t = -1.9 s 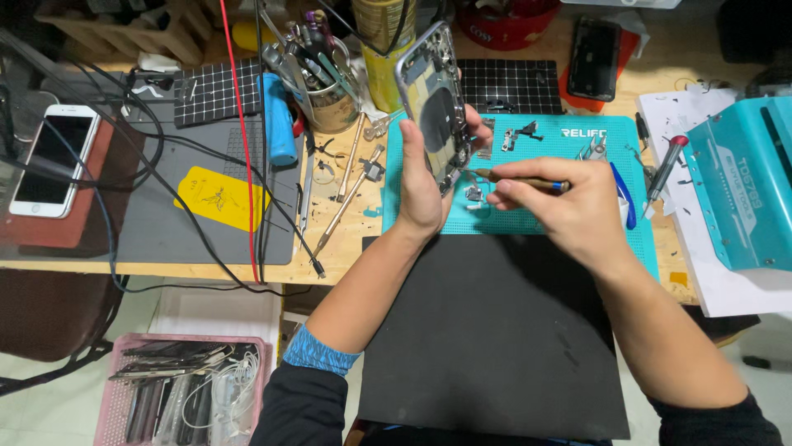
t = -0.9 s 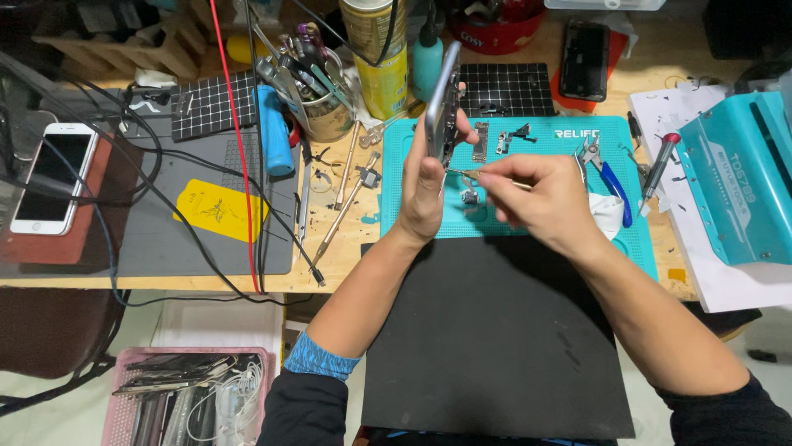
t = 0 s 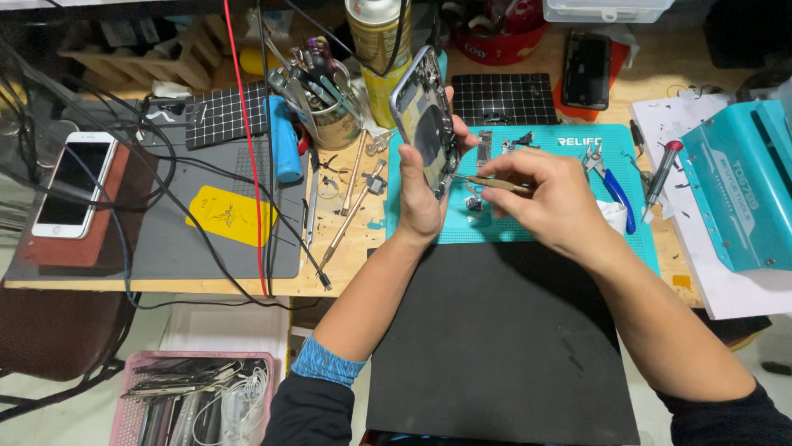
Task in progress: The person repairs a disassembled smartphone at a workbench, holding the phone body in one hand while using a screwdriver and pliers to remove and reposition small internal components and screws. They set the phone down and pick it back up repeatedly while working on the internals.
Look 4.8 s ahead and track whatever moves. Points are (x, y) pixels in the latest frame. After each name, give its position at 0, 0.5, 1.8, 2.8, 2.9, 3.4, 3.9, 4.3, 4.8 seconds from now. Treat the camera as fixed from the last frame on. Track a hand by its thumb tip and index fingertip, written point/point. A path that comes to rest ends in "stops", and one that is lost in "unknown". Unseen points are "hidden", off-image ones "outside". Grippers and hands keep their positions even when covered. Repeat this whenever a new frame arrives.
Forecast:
open smartphone housing: (427, 121) (429, 122) (456, 138) (432, 140) (425, 144) stops
brass precision screwdriver with blue ring: (505, 185) (506, 185) (571, 136) (518, 192) (526, 188) (525, 186) (519, 185) (511, 186) (490, 174)
left hand: (397, 149)/(447, 93) (399, 149)/(448, 94) (409, 118)/(486, 121) (404, 144)/(447, 103) (397, 154)/(439, 109) (390, 155)/(432, 107) (390, 155)/(435, 110) (384, 143)/(439, 113) (376, 134)/(439, 110)
right hand: (483, 191)/(482, 174) (486, 189)/(487, 170) (562, 142)/(556, 127) (506, 197)/(536, 167) (512, 194)/(548, 156) (515, 193)/(546, 151) (501, 198)/(541, 146) (500, 199)/(515, 155) (486, 186)/(487, 131)

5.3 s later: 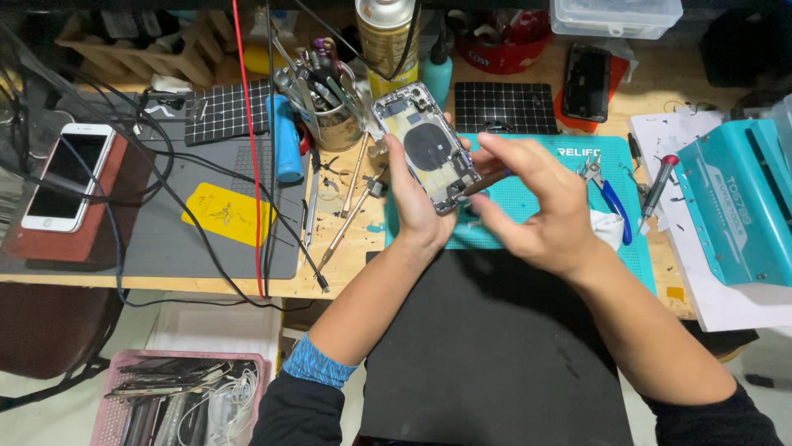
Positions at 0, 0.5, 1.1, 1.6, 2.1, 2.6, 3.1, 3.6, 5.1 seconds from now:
open smartphone housing: (427, 146) (427, 146) (442, 142) (466, 144) (467, 141) (471, 141) (477, 143) (487, 150) (454, 143)
brass precision screwdriver with blue ring: (491, 180) (486, 181) (541, 152) (528, 174) (557, 195) (574, 180) (510, 201) (519, 208) (555, 212)
left hand: (383, 136)/(441, 114) (383, 136)/(443, 113) (400, 132)/(465, 122) (414, 123)/(492, 129) (413, 124)/(492, 124) (414, 125)/(499, 125) (426, 127)/(499, 133) (446, 127)/(493, 140) (404, 135)/(484, 132)
right hand: (475, 200)/(482, 138) (471, 202)/(487, 135) (519, 161)/(532, 125) (522, 175)/(516, 178) (535, 197)/(525, 188) (560, 178)/(559, 173) (521, 206)/(500, 181) (504, 239)/(507, 197) (538, 207)/(540, 200)

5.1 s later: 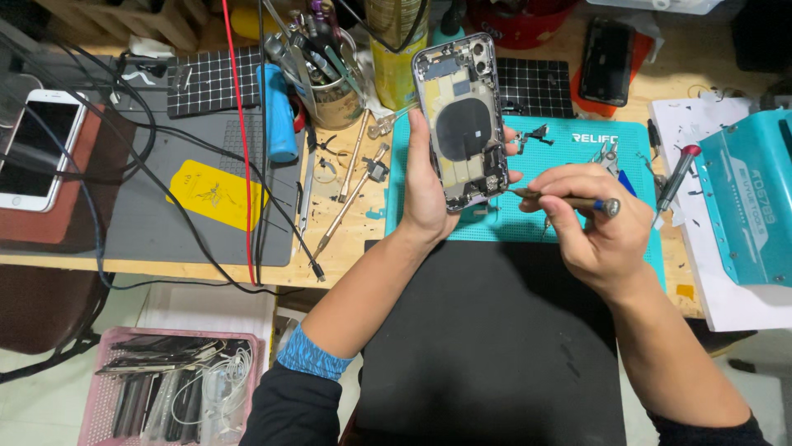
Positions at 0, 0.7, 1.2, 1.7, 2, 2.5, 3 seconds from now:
open smartphone housing: (460, 123) (458, 121) (453, 119) (436, 117) (430, 115) stops
brass precision screwdriver with blue ring: (564, 201) (573, 191) (556, 194) (540, 171) (526, 164) (529, 159) (533, 157)
left hand: (407, 112)/(492, 111) (403, 107)/(488, 105) (403, 111)/(483, 110) (395, 116)/(466, 115) (387, 111)/(456, 104) (385, 117)/(453, 105) (385, 118)/(458, 110)
right hand: (546, 194)/(550, 187) (561, 182)/(562, 178) (536, 186)/(543, 183) (514, 168)/(542, 165) (500, 178)/(523, 148) (507, 171)/(515, 134) (506, 169)/(534, 126)

